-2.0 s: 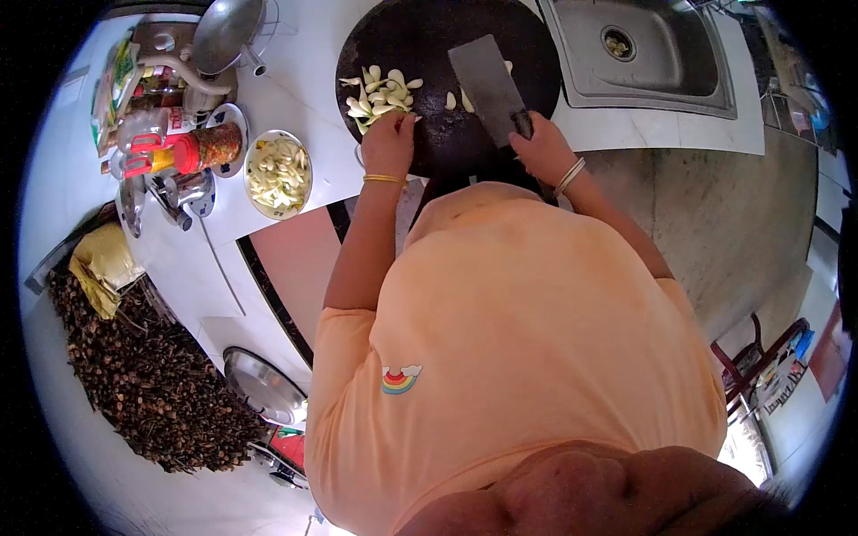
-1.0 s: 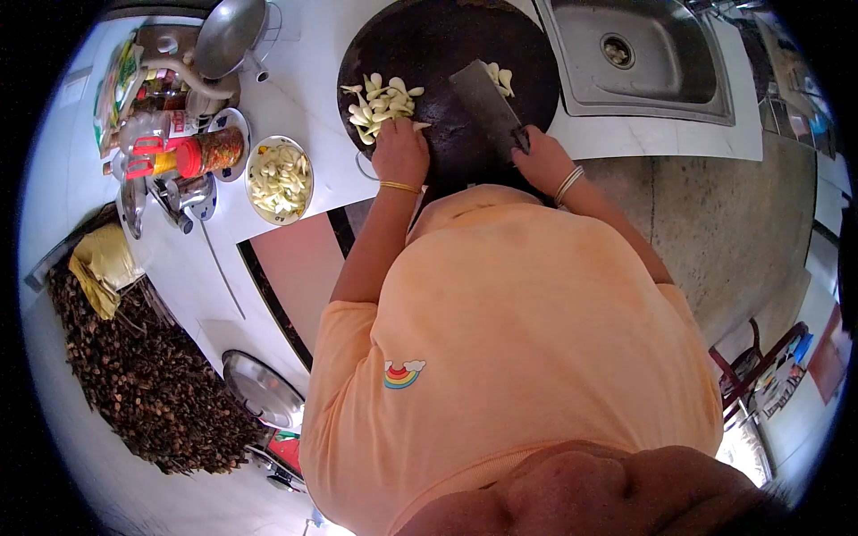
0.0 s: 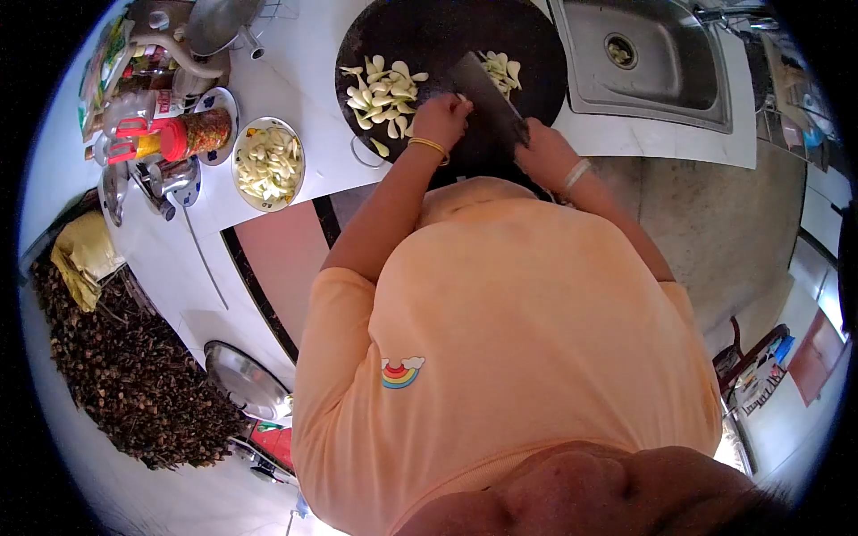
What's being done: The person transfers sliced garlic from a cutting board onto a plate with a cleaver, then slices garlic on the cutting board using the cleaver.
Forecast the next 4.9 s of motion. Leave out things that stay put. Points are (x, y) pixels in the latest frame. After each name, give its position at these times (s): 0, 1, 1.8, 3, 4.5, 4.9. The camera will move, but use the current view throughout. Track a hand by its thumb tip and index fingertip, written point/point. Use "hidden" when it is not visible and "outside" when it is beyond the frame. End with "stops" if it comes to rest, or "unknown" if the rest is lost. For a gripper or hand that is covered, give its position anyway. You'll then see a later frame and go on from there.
peeled garlic clove: hidden hidden hidden hidden (449, 87) (462, 103)
left hand: (472, 105)/(459, 115) (466, 107)/(452, 108) (425, 121)/(414, 116) (459, 115)/(439, 121) (452, 86)/(439, 96) (465, 104)/(451, 113)

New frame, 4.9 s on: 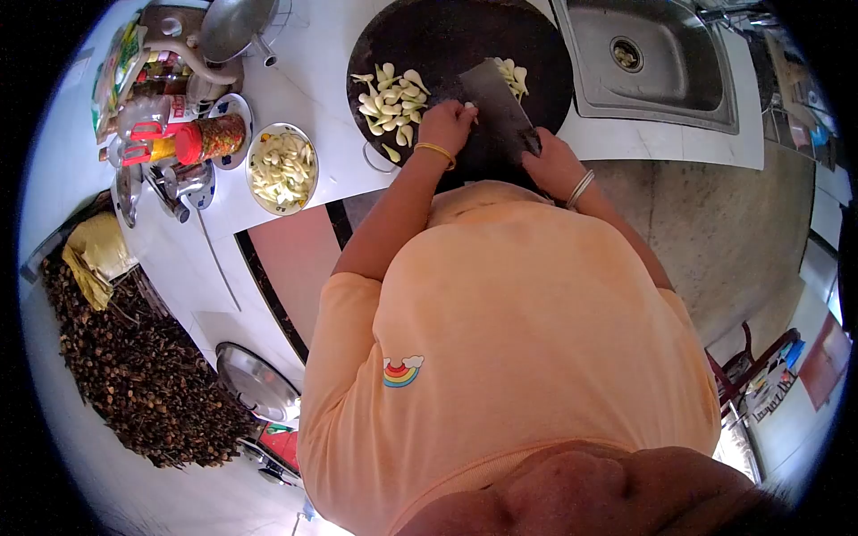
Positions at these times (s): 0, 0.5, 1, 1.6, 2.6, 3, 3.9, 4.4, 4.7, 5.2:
steel cleaver: (499, 107) (496, 105) (500, 107) (497, 92) (501, 99) (490, 91) (499, 99) (510, 91) (508, 97) (499, 105)
left hand: (474, 110)/(460, 119) (475, 107)/(463, 120) (473, 109)/(465, 124) (469, 103)/(454, 110) (483, 106)/(466, 113) (481, 109)/(466, 115) (475, 102)/(471, 111) (472, 95)/(468, 104) (483, 106)/(467, 96) (474, 112)/(455, 105)
right hand: (525, 154)/(534, 139) (519, 150)/(528, 143) (529, 150)/(534, 149) (509, 137)/(518, 135) (524, 145)/(535, 130) (512, 138)/(521, 125) (523, 144)/(531, 139) (529, 136)/(541, 133) (527, 143)/(540, 134) (526, 152)/(535, 140)

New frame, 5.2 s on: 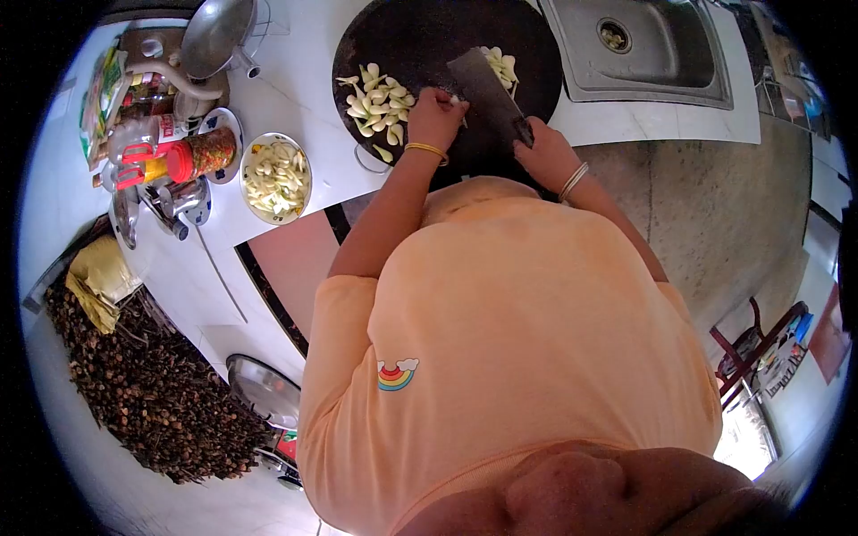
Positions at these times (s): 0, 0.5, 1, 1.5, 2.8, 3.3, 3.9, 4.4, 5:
steel cleaver: (488, 96) (483, 99) (487, 98) (483, 95) (477, 83) (478, 92) (474, 94) (487, 90) (483, 95)
left hand: (463, 105)/(443, 100) (464, 101)/(458, 109) (462, 100)/(458, 107) (462, 101)/(458, 108) (417, 119)/(397, 117) (466, 107)/(454, 106) (465, 108)/(452, 109) (454, 113)/(445, 111) (403, 134)/(391, 132)
right hand: (518, 142)/(527, 129) (515, 144)/(522, 130) (517, 144)/(526, 130) (510, 137)/(520, 133) (506, 127)/(518, 115) (510, 136)/(521, 125) (505, 137)/(513, 127) (514, 135)/(523, 126) (513, 136)/(522, 127)

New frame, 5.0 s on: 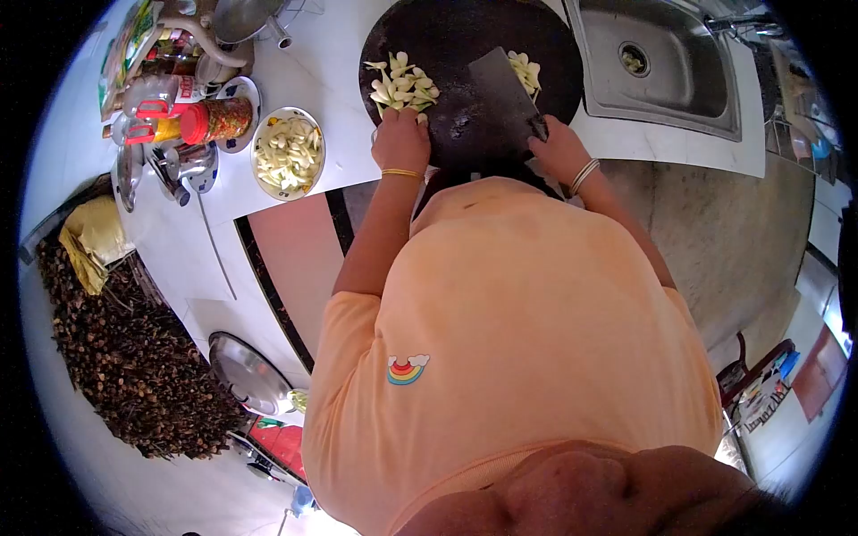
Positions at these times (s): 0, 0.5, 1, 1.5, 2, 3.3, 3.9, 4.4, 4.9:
steel cleaver: (507, 96) (506, 96) (508, 100) (500, 91) (505, 94) (492, 96) (503, 91) (499, 83) (494, 85)
peeled garlic clove: (422, 119) (485, 106) (486, 104) (485, 107) (486, 106) hidden hidden hidden hidden
left hand: (424, 123)/(412, 120) (489, 104)/(475, 111) (488, 101)/(478, 113) (486, 102)/(479, 113) (485, 101)/(481, 109) (423, 79)/(420, 72) (487, 103)/(477, 106) stops
right hand: (531, 139)/(540, 132) (530, 142)/(541, 127) (533, 149)/(544, 136) (521, 138)/(529, 128) (528, 142)/(538, 132) (517, 138)/(525, 130) (526, 140)/(538, 129) (523, 128)/(531, 121) (517, 128)/(527, 119)

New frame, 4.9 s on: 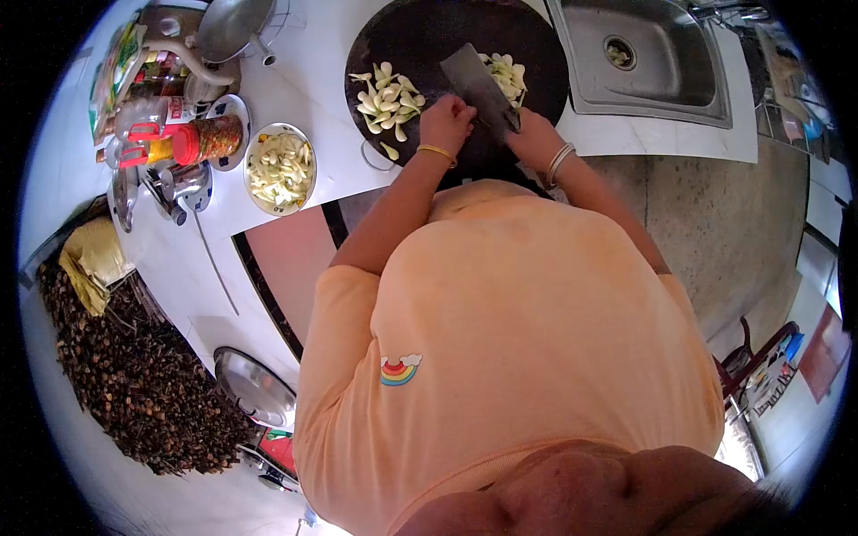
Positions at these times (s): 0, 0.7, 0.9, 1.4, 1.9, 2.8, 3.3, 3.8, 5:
steel cleaver: (479, 90) (477, 100) (484, 99) (493, 93) (498, 101) (495, 93) (491, 88) (494, 83) (477, 96)
peeled garlic clove: hidden (413, 91) (440, 94) (478, 108) (479, 106) (478, 110) (478, 110) (478, 109) hidden
small peeled garlic clove: hidden hidden hidden (430, 101) (430, 101) (430, 101) (430, 101) (430, 101) (473, 126)
left hand: (474, 111)/(464, 114) (419, 94)/(406, 89) (446, 98)/(430, 95) (480, 106)/(472, 115) (479, 106)/(468, 117) (477, 103)/(472, 116) (476, 102)/(470, 113) (472, 103)/(459, 108) (472, 115)/(460, 117)
right hand: (504, 132)/(514, 122) (502, 145)/(510, 139) (509, 141)/(519, 132) (516, 137)/(525, 124) (525, 146)/(536, 135) (518, 138)/(529, 127) (515, 132)/(525, 124) (510, 129)/(520, 121) (501, 141)/(511, 134)

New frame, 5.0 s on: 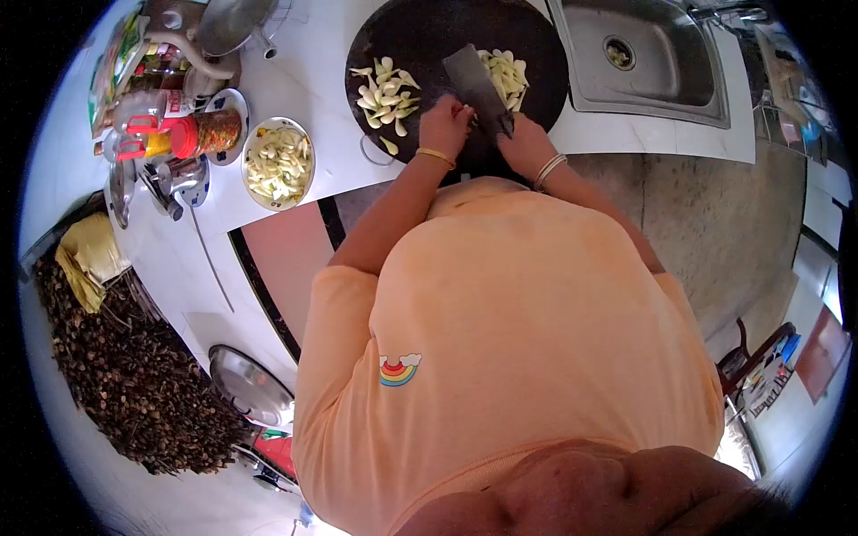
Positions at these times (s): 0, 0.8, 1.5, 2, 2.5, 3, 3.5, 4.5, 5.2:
peeled garlic clove: hidden hidden hidden hidden hidden hidden (376, 95) (468, 110) (470, 114)
left hand: (472, 111)/(460, 112) (468, 111)/(463, 117) (411, 77)/(408, 65) (463, 102)/(449, 104) (464, 105)/(452, 115) (459, 104)/(450, 107) (381, 93)/(373, 83) (466, 104)/(456, 108) (466, 105)/(454, 106)

